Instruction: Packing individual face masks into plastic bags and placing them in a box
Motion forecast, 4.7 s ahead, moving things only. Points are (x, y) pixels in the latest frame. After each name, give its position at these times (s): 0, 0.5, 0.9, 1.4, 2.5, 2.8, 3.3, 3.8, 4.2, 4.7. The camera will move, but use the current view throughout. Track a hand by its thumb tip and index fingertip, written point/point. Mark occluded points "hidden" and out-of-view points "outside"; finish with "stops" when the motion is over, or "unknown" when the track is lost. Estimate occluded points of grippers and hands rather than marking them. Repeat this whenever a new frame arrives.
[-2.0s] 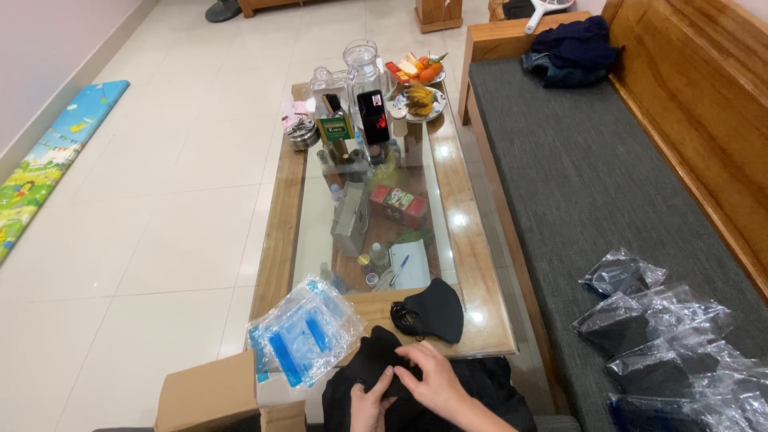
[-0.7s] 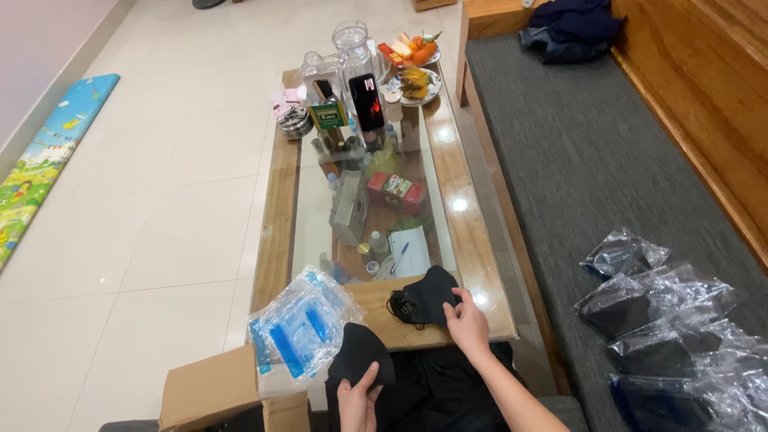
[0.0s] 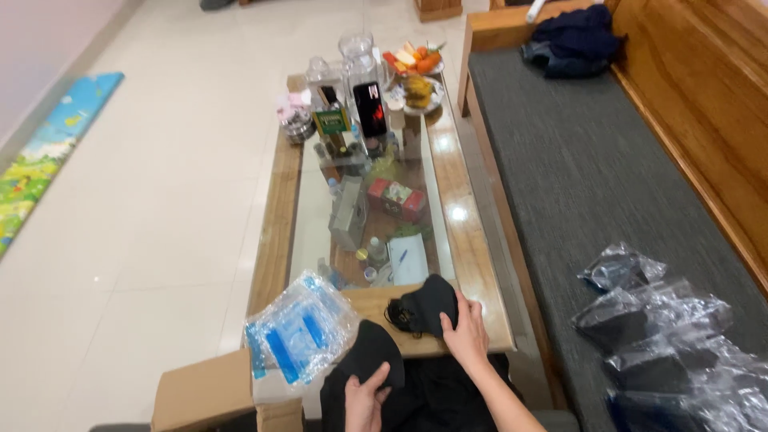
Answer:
small bunch of black face masks: (373, 355) (386, 358) (402, 371) (378, 367) (382, 387) (380, 384) (376, 367) (378, 372) (372, 373) (381, 370)
black face mask: hidden hidden hidden (381, 360) (429, 313) (429, 309) (425, 318) stops
left hand: (383, 368)/(377, 365) (393, 369)/(386, 378) (410, 388)/(406, 392) (388, 378)/(390, 377) (401, 402)/(381, 407) (400, 399)/(379, 397) (389, 383)/(383, 385) (395, 382)/(387, 378) (389, 378)/(391, 374) (402, 381)/(389, 369)
right hand: (444, 315)/(459, 290) (428, 316)/(437, 291) (402, 352)/(396, 335) (400, 386)/(398, 362) (448, 325)/(452, 315) (449, 318)/(457, 306) (447, 326)/(448, 310) (383, 379)/(373, 354) (392, 382)/(389, 365) (403, 367)/(394, 363)

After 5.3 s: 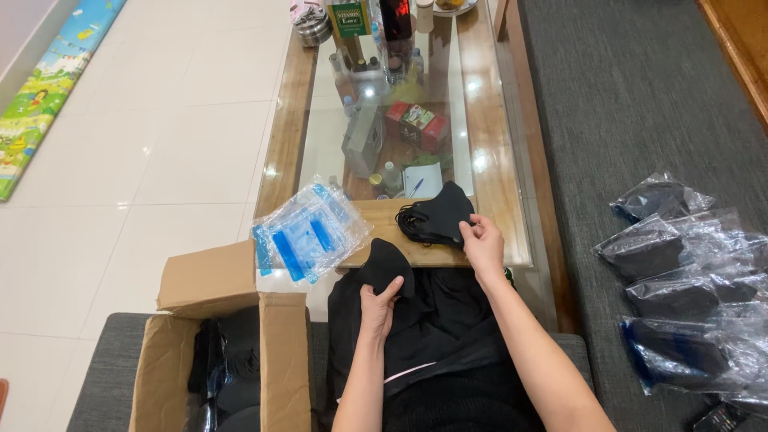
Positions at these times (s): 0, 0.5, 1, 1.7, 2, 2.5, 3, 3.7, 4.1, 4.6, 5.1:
small bunch of black face masks: (386, 266) (386, 267) (386, 269) (416, 238) (419, 240) (418, 241) (414, 243) (396, 283) (394, 286) (380, 276) (375, 271)
black face mask: hidden hidden hidden hidden hidden hidden hidden hidden hidden (383, 267) (397, 235)
left hand: (402, 281)/(386, 276) (403, 283)/(388, 274) (409, 283)/(395, 269) (341, 282)/(338, 285) (342, 263)/(340, 266) (345, 274)/(345, 274) (346, 291)/(346, 287) (397, 300)/(397, 293) (400, 300)/(400, 298) (400, 296)/(393, 288) (393, 286)/(380, 278)
right hand: (463, 224)/(468, 220) (451, 234)/(466, 217) (409, 274)/(409, 268) (435, 247)/(432, 242) (438, 251)/(436, 247) (435, 251)/(435, 247) (432, 252)/(431, 247) (410, 287)/(411, 258) (407, 288)/(401, 260) (403, 288)/(403, 275) (416, 243)/(420, 237)

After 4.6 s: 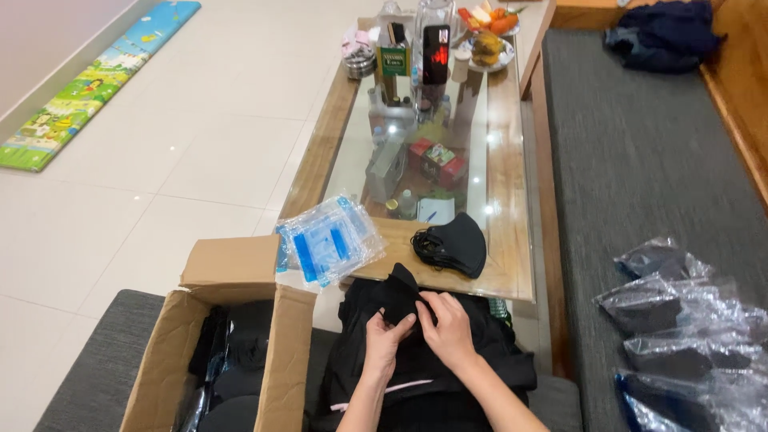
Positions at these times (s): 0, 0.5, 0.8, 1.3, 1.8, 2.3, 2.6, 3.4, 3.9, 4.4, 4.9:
small bunch of black face masks: (397, 294) (388, 292) (389, 290) (391, 293) (390, 291) (393, 287) (391, 297) (459, 252) hidden hidden hidden
black face mask: (403, 284) (422, 256) (456, 243) (458, 247) (456, 249) (462, 250) (462, 250) hidden hidden hidden hidden
left hand: (412, 319)/(406, 310) (403, 310)/(392, 300) (400, 314)/(389, 302) (401, 314)/(395, 304) (400, 312)/(395, 304) (403, 311)/(396, 300) (399, 311)/(393, 290) (397, 309)/(395, 291) (434, 260)/(427, 243) (438, 275)/(445, 242) (446, 278)/(447, 244)
right hand: (420, 308)/(421, 296) (436, 269)/(441, 264) (468, 252)/(477, 248) (471, 258)/(486, 237) (469, 261)/(484, 243) (411, 309)/(417, 297) (412, 302)/(411, 295) (467, 268)/(497, 253) (459, 274)/(484, 263) (450, 279)/(471, 247) (450, 276)/(457, 254)

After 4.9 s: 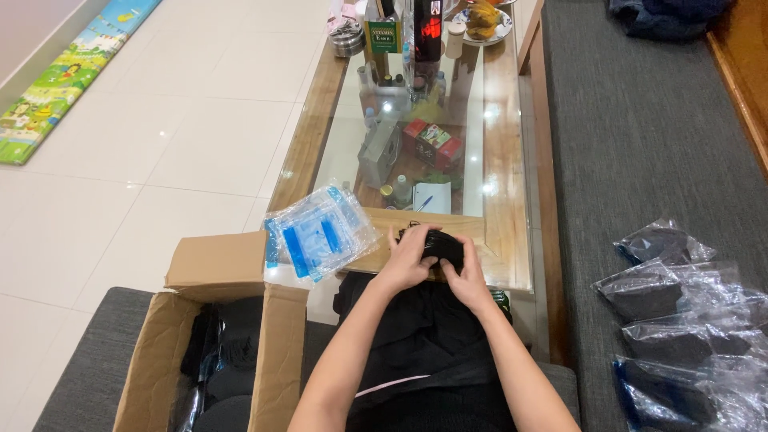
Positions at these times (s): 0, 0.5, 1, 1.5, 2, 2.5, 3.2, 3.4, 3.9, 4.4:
stack of black face masks: (440, 247) (446, 247) (447, 251) (448, 250) (449, 253) (445, 247) (413, 264) (410, 256) (435, 237) (456, 237)
clear plastic bag with blue strip: (325, 233) (325, 233) (325, 233) (325, 233) (325, 233) (325, 233) (325, 233) (325, 233) (319, 231) (374, 226)
left hand: (437, 262)/(438, 227) (439, 260)/(446, 227) (437, 264)/(445, 223) (437, 267)/(438, 220) (428, 260)/(446, 221) (436, 259)/(426, 213) (404, 252)/(406, 239) (401, 241)/(396, 231) (340, 254)/(331, 241) (386, 255)/(391, 232)
right hand: (441, 261)/(448, 238) (444, 262)/(453, 238) (445, 263)/(449, 235) (453, 260)/(458, 234) (449, 263)/(455, 241) (451, 259)/(458, 244) (431, 275)/(429, 252) (427, 259)/(434, 253) (447, 241)/(457, 235) (464, 238)/(472, 234)

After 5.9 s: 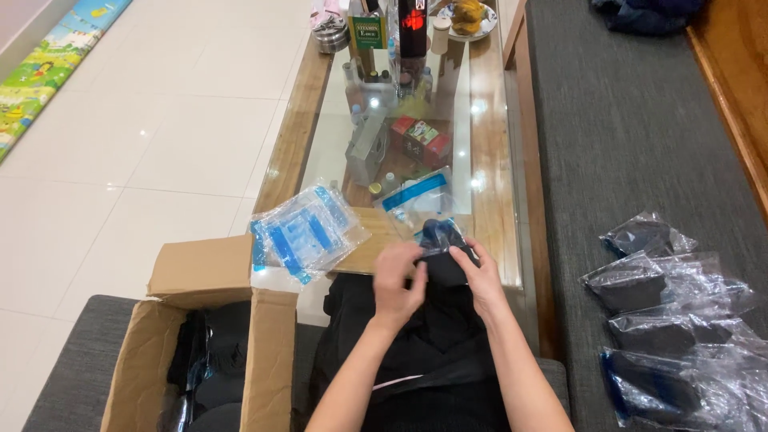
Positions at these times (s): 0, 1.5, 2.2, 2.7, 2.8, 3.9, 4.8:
stack of black face masks: (445, 252) (426, 272) (580, 266) (635, 331) (638, 330) (647, 311) hidden
clear plastic bag with blue strip: (424, 216) (421, 271) (579, 264) (651, 331) (652, 330) (661, 310) hidden
left hand: (422, 260)/(425, 253) (409, 275)/(405, 258) (387, 292)/(393, 271) (387, 289)/(393, 268) (386, 289)/(393, 268) (381, 293)/(386, 272) (108, 379)/(90, 355)
right hand: (452, 248)/(461, 239) (421, 276)/(447, 245) (576, 273)/(597, 269) (642, 338)/(662, 343) (644, 338)/(676, 346) (596, 302)/(608, 281) (381, 302)/(377, 278)

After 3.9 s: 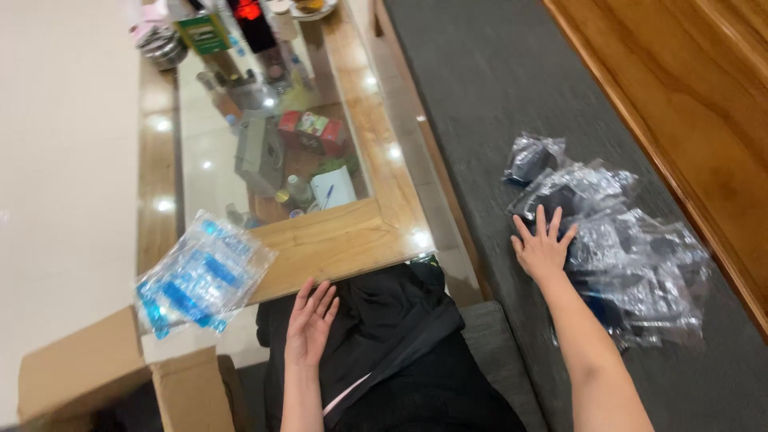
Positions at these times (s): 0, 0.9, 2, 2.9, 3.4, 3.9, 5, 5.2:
stack of black face masks: hidden outside outside (338, 256) (341, 251) (329, 239) (284, 278) (283, 279)
left hand: (311, 303)/(312, 280) outside outside (335, 268)/(324, 237) (324, 269)/(329, 234) (334, 289)/(332, 273) (312, 281)/(298, 272) (312, 282)/(298, 273)
right hand: (513, 237)/(518, 215) (315, 312)/(303, 290) (322, 309)/(311, 294) (337, 264)/(341, 242) (349, 262)/(343, 234) (338, 256)/(346, 244) (310, 290)/(308, 259) (308, 292)/(300, 268)

